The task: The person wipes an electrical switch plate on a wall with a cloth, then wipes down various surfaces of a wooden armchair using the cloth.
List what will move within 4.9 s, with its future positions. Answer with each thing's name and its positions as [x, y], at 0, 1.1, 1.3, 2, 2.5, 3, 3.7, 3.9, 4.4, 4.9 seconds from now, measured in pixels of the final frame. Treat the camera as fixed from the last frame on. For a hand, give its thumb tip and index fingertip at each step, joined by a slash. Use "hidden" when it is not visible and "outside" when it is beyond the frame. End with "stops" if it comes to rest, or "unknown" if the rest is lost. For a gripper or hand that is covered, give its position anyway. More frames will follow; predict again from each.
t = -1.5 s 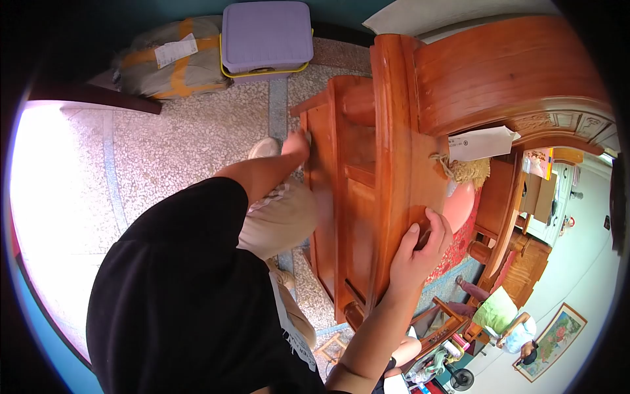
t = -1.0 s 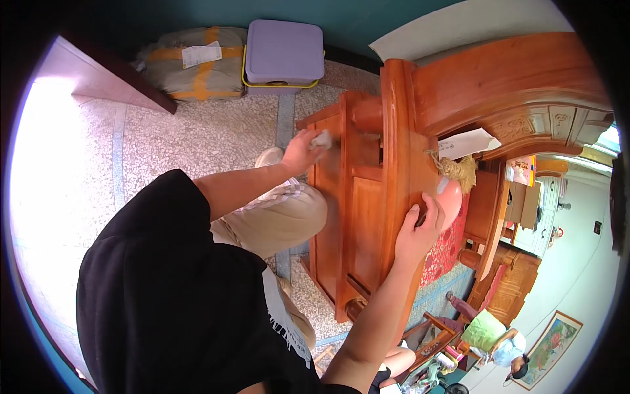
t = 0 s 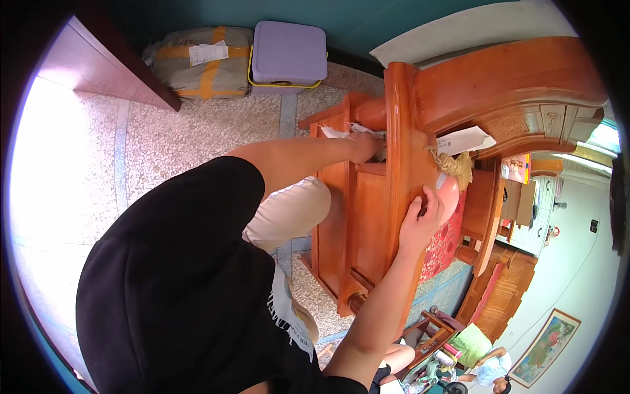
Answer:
light grey cleaning cloth: [360, 132] [334, 99] [329, 93] [391, 261] [401, 312] [391, 292] [399, 251] [400, 251] [394, 287] [381, 324]
left hand: [365, 153]/[383, 144] [377, 81]/[384, 77] [367, 90]/[373, 84] [409, 251]/[419, 239] [423, 291]/[430, 294] [416, 273]/[426, 265] [446, 239]/[455, 231] [440, 236]/[443, 230] [409, 288]/[421, 278] [433, 215]/[442, 202]
right hand: [418, 197]/[426, 186] [419, 196]/[429, 191] [421, 197]/[429, 192] [425, 266]/[436, 240] [420, 322]/[429, 316] [389, 286]/[417, 280] [400, 237]/[431, 223] [399, 236]/[427, 223] [381, 277]/[408, 265] [380, 336]/[394, 332]

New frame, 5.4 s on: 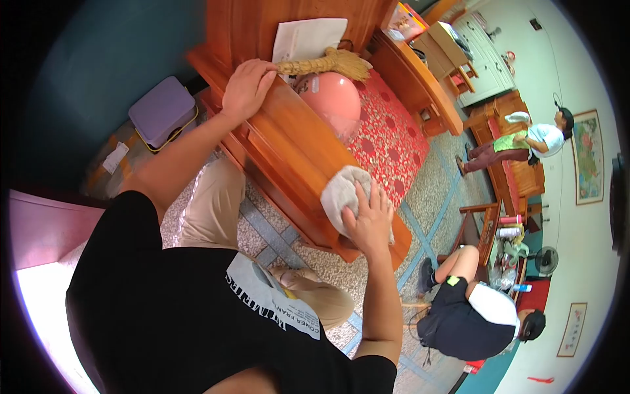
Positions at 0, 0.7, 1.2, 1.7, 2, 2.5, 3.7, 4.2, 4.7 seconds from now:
light grey cleaning cloth: [348, 197] [279, 123] [360, 219] [362, 214] [363, 212] [364, 211] [365, 212] [365, 211] [359, 230]
left hand: [275, 73]/[274, 65] [270, 69]/[269, 60] [285, 70]/[286, 57] [288, 70]/[289, 67] [369, 139]/[374, 137] outside outside outside [411, 254]/[412, 253]
right hand: [345, 207]/[358, 181] [268, 135]/[272, 111] [362, 232]/[366, 210] [366, 223]/[377, 206] [368, 221]/[380, 205] [371, 221]/[382, 206] [370, 221]/[382, 206] [373, 221]/[384, 207] [365, 222]/[376, 207]

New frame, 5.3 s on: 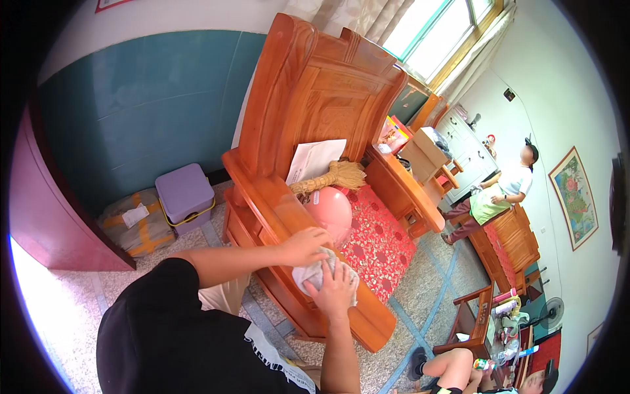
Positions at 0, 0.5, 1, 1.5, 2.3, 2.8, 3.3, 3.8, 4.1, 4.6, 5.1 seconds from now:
light grey cleaning cloth: [320, 274] [315, 121] [324, 61] [361, 23] [321, 41] [265, 31] [233, 98] [244, 87] [235, 125] [268, 127] [311, 188]
left hand: [326, 252]/[327, 243] [290, 207]/[290, 193] [289, 209]/[290, 192] [290, 210]/[291, 193] [290, 209]/[293, 194] [289, 208]/[292, 194] [286, 203]/[289, 195] [283, 203]/[284, 194] [283, 220]/[284, 212] [280, 214]/[284, 205] [280, 199]/[283, 183]
right hand: [310, 279]/[327, 260] [349, 174]/[356, 156] [334, 72]/[339, 66] [358, 25]/[364, 26] [333, 19]/[331, 23] [272, 39]/[271, 30] [256, 96]/[251, 82] [251, 127]/[258, 106] [262, 165]/[261, 149] [270, 155]/[277, 139] [296, 190]/[297, 181]

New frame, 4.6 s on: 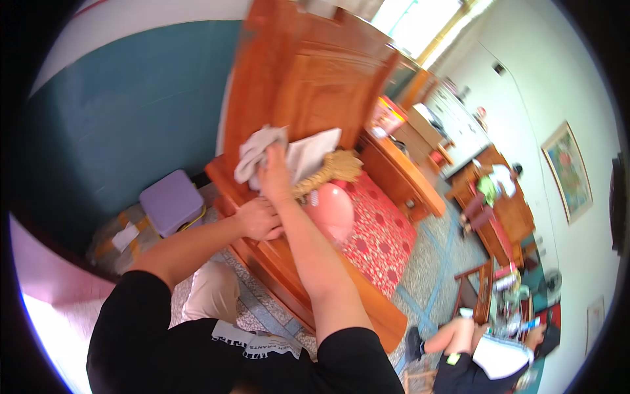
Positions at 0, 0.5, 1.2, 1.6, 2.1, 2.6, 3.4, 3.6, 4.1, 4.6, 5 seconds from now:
light grey cleaning cloth: [260, 153] [294, 205] [324, 259] [383, 308] [398, 317] [329, 265] [314, 258] [322, 268] [343, 292] stops
left hand: [281, 227]/[283, 217] [278, 212]/[280, 195] [290, 214]/[290, 196] unknown
right hand: [261, 163]/[266, 144] [294, 201]/[294, 189] [314, 270]/[324, 253] [375, 316]/[385, 304] [391, 329]/[402, 317] [298, 283]/[312, 254] [292, 280]/[300, 251] unknown

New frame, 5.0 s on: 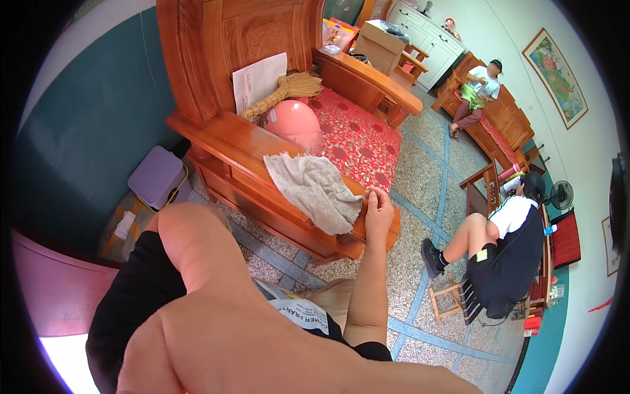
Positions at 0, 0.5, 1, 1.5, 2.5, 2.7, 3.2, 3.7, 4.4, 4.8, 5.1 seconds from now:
light grey cleaning cloth: [315, 190] [315, 190] [315, 190] [315, 190] [315, 190] [315, 190] [315, 190] [330, 179] [397, 277] [384, 258] [371, 253]
left hand: outside outside [132, 338]/[175, 347] [69, 361]/[74, 369] [152, 261]/[166, 257] [238, 274]/[248, 268] [261, 284]/[271, 280] [258, 277]/[262, 279] [267, 271]/[263, 266] [256, 271]/[262, 269] [288, 186]/[302, 186]
right hand: [373, 190]/[370, 186] [374, 190]/[370, 186] [423, 355]/[409, 353] outside [405, 307]/[398, 303] [323, 288]/[318, 282] [342, 215]/[344, 203] [300, 181]/[312, 163] [412, 271]/[404, 267] [368, 236]/[368, 232] [353, 253]/[354, 243]

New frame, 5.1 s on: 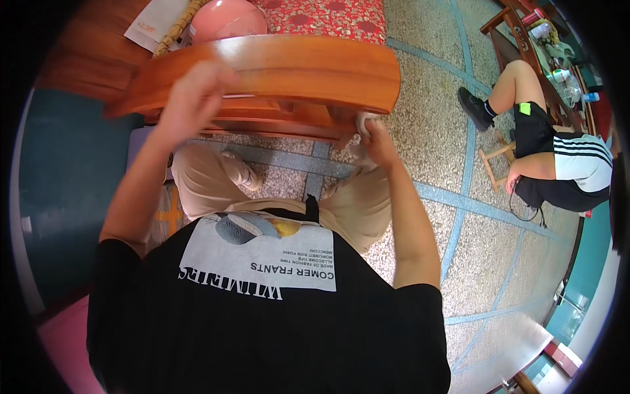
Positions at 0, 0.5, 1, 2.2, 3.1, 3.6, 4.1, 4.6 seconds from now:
light grey cleaning cloth: [362, 133] [368, 141] [346, 156] [312, 117] [282, 131] [312, 133] [311, 132] [306, 130]
left hand: [217, 88]/[233, 77] [242, 43]/[242, 26] [237, 44]/[238, 27] [244, 43]/[241, 28] [247, 45]/[245, 28] stops
right hand: [369, 128]/[365, 115] [388, 102]/[379, 101] [370, 143]/[361, 140] [318, 130]/[315, 115] [288, 130]/[283, 118] [315, 124]/[315, 119] [314, 97]/[313, 92] [311, 95]/[309, 89]

